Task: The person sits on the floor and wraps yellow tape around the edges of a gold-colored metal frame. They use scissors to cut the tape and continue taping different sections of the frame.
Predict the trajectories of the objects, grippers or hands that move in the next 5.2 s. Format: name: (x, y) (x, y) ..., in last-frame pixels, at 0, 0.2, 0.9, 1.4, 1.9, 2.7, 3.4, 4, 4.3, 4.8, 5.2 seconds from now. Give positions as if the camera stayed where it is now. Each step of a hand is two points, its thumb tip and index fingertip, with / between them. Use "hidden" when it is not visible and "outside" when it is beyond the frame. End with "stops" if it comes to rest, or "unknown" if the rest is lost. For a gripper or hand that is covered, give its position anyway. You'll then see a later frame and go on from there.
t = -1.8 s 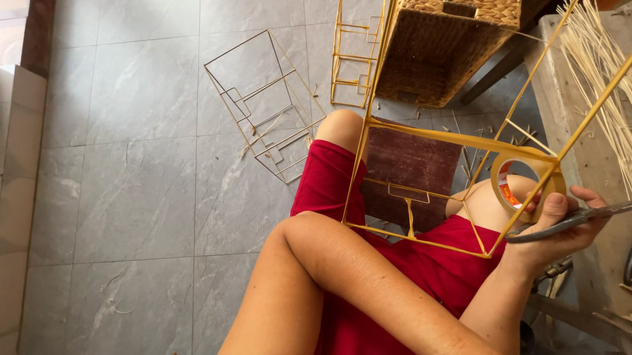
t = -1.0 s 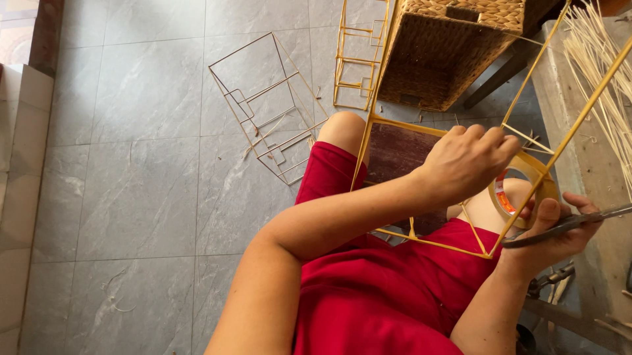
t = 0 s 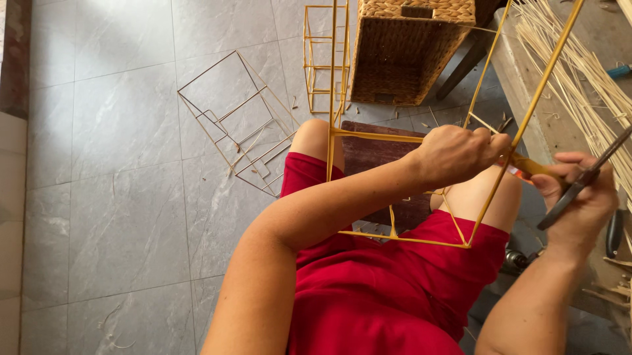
yellow tape roll: (536, 172) (552, 165) (522, 196) (487, 191) (389, 174) (507, 187) (464, 174) (456, 171) (454, 175) (455, 179) (456, 182)
large metal scissors: (585, 179) (596, 171) (579, 192) (530, 196) (419, 175) (553, 188) (499, 186) (475, 200) (464, 201) (454, 198) (472, 187)
large yellow-taped wire frame: (434, 123) (432, 127) (433, 141) (455, 152) (406, 158) (402, 168) (397, 164) (386, 155) (392, 159) (411, 163) (402, 147)
left hand: (495, 152)/(492, 143) (494, 154)/(499, 146) (493, 222)/(489, 207) (435, 185)/(433, 172) (347, 160)/(354, 157) (354, 164)/(348, 163) (346, 155)/(350, 152) (393, 171)/(408, 156) (413, 177)/(423, 163) (424, 179)/(424, 173) (457, 173)/(458, 169)
right hand: (533, 171)/(559, 165) (545, 164)/(572, 154) (531, 222)/(539, 185) (477, 199)/(506, 178) (392, 192)/(412, 163) (512, 202)/(542, 181) (465, 185)/(489, 178) (441, 192)/(464, 190) (439, 198)/(456, 191) (434, 201)/(457, 187) (448, 192)/(477, 175)

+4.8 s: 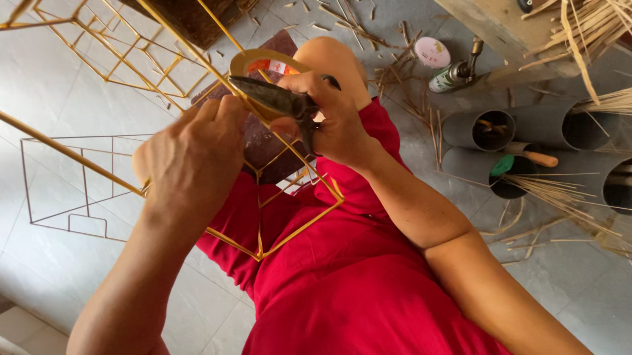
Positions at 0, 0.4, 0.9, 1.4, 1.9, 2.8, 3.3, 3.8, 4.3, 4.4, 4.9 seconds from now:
yellow tape roll: (272, 84) (271, 88) (300, 60) (329, 58) (324, 50) (105, 143) (126, 116) (127, 113) (125, 109) (121, 112) (112, 122)
large metal scissors: (291, 106) (293, 77) (314, 35) (352, 150) (318, 123) (318, 76) outside (258, 24) (326, 112) (328, 127) (327, 117)
large yellow-taped wire frame: (202, 118) (161, 114) (172, 133) (186, 137) (180, 137) (146, 111) (130, 102) (112, 104) (104, 108) (103, 112) (98, 116)
left hand: (239, 119)/(230, 114) (259, 80)/(263, 70) (260, 87)/(275, 75) (272, 78)/(297, 59) (272, 73)/(296, 53) (164, 142)/(136, 131) (189, 134)/(159, 121) (188, 134)/(160, 119) (179, 124)/(156, 111) (177, 124)/(156, 114) (163, 128)/(139, 116)
right hand: (275, 129)/(283, 90) (278, 106)/(283, 60) (294, 81)/(313, 27) (342, 186)/(344, 160) (308, 153)/(314, 143) (303, 98)/(304, 84) (254, 8)/outside (253, 49)/outside (302, 126)/(299, 98) (299, 138)/(299, 101) (302, 132)/(295, 101)

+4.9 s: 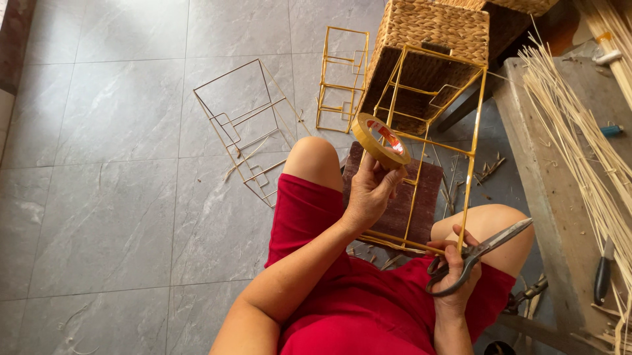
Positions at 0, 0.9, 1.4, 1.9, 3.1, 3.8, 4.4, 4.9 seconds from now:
yellow tape roll: (381, 140) (203, 123) (245, 154) (210, 193) (212, 191) (157, 214) (194, 211) (136, 194)
large metal scissors: (474, 254) (549, 222) (423, 41) (342, 42) (324, 78) (460, 171) (514, 194) (513, 194)
large yellow-taped wire frame: (420, 146) (441, 104) (329, 62) (287, 84) (311, 66) (298, 68) stops
bare metal wire frame: (252, 130) (251, 117) (235, 127) (212, 164) (215, 163) (214, 168) (218, 166) (194, 161)
left hand: (401, 169)/(396, 152) (238, 132)/(219, 122) (257, 174)/(252, 170) (229, 209)/(221, 199) (233, 204)/(225, 194) (185, 215)/(169, 215) (196, 197)/(195, 203) (152, 183)/(139, 185)
right hand: (451, 246)/(456, 226) (528, 212)/(531, 179) (400, 31)/(392, 23) (319, 13)/(322, 19) (310, 78)/(320, 61) (439, 167)/(442, 156) (493, 185)/(492, 177) (492, 184)/(490, 177)

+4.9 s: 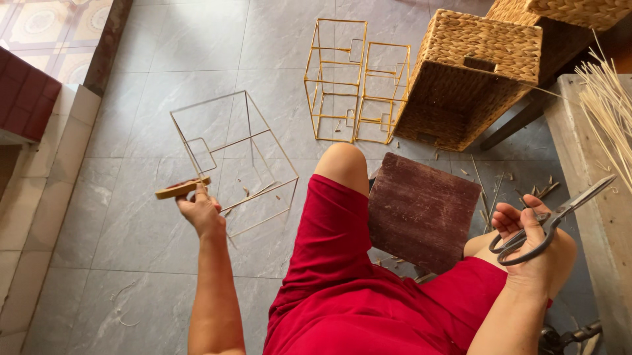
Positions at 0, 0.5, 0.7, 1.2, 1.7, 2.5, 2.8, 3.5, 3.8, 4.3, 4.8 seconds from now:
yellow tape roll: (184, 187) (145, 142) (255, 157) (458, 202) (490, 230) (244, 138) (288, 133) (316, 139) (325, 129) stops
large metal scissors: (553, 219) (549, 218) (547, 225) (504, 226) (513, 189) outside outside (611, 222) outside outside outside
bare metal wire frame: (235, 163) (282, 114) (327, 121) (333, 128) (340, 133) (447, 185) (447, 178) (448, 181) (447, 175) (451, 172) (456, 164)
left hand: (198, 178)/(187, 179) (205, 171)/(180, 157) (297, 206)/(290, 186) (443, 261)/(448, 230) (455, 278)/(472, 254) (265, 143)/(252, 132) (304, 142)/(296, 132) (329, 150)/(318, 136) (339, 144)/(329, 130) stops
right hand: (529, 207)/(528, 199) (524, 208)/(526, 197) (520, 216)/(523, 206) (476, 226)/(470, 200) (483, 225)/(468, 195) outside/(624, 226) (624, 217)/(608, 202) (594, 199)/(586, 194) (619, 236)/outside outside (625, 224)/(589, 212)

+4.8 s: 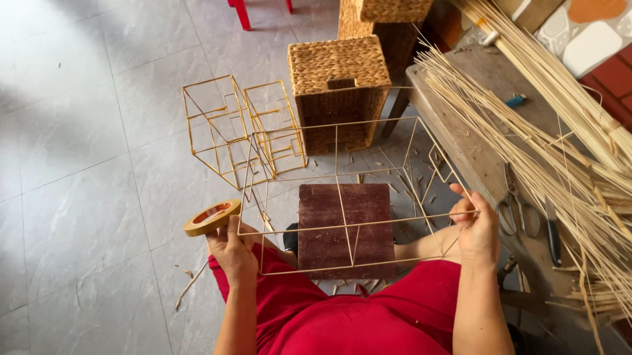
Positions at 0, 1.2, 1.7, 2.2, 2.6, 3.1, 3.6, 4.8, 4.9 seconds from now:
yellow tape roll: (212, 218) (313, 263) (309, 257) (304, 235) (281, 244) (287, 236) (295, 236) (486, 211) (484, 211)
left hand: (234, 218)/(223, 214) (309, 309)/(313, 283) (234, 236)/(231, 229) (249, 247)/(265, 250) (239, 241)/(237, 239) (245, 226)/(247, 220) (248, 230)/(257, 230) (224, 241)/(232, 238) (224, 240)/(232, 237)
right hand: (479, 193)/(456, 189) (404, 238)/(383, 215) (330, 257)/(321, 261) (332, 215)/(323, 241) (299, 245)/(296, 251) (295, 234)/(290, 244) (305, 224)/(299, 238) (476, 223)/(490, 216) (473, 222)/(486, 215)

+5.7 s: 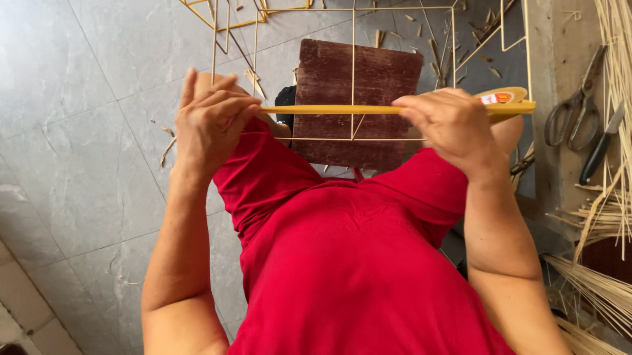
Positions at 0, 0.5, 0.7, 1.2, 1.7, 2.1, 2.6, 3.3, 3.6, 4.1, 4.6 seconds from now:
yellow tape roll: (497, 100) (497, 100) (497, 100) (497, 100) (513, 97) (531, 105) (569, 122) (443, 146) (399, 214) (330, 265) (376, 312)
bare metal wire frame: (360, 64) (358, 61) (360, 63) (372, 61) (359, 49) (361, 28) (383, 48) (324, 64) (381, 102) (378, 164) (368, 169)
left hand: (258, 106)/(257, 102) (334, 113)/(326, 112) (327, 113)/(317, 112) (309, 117)/(299, 109) (496, 121)/(508, 104) (509, 108)/(515, 100) (525, 181)/(515, 157) (370, 220)/(332, 218) (313, 258)/(312, 249) (265, 250)/(266, 242) (270, 254)/(270, 245)
right hand: (402, 111)/(400, 103) (352, 119)/(358, 111) (405, 117)/(410, 109) (393, 120)/(404, 111) (509, 128)/(551, 91) (505, 96)/(519, 76) (579, 80)/(592, 65) (458, 110)/(458, 112) (430, 185)/(439, 188) (333, 268)/(351, 249) outside/(402, 318)

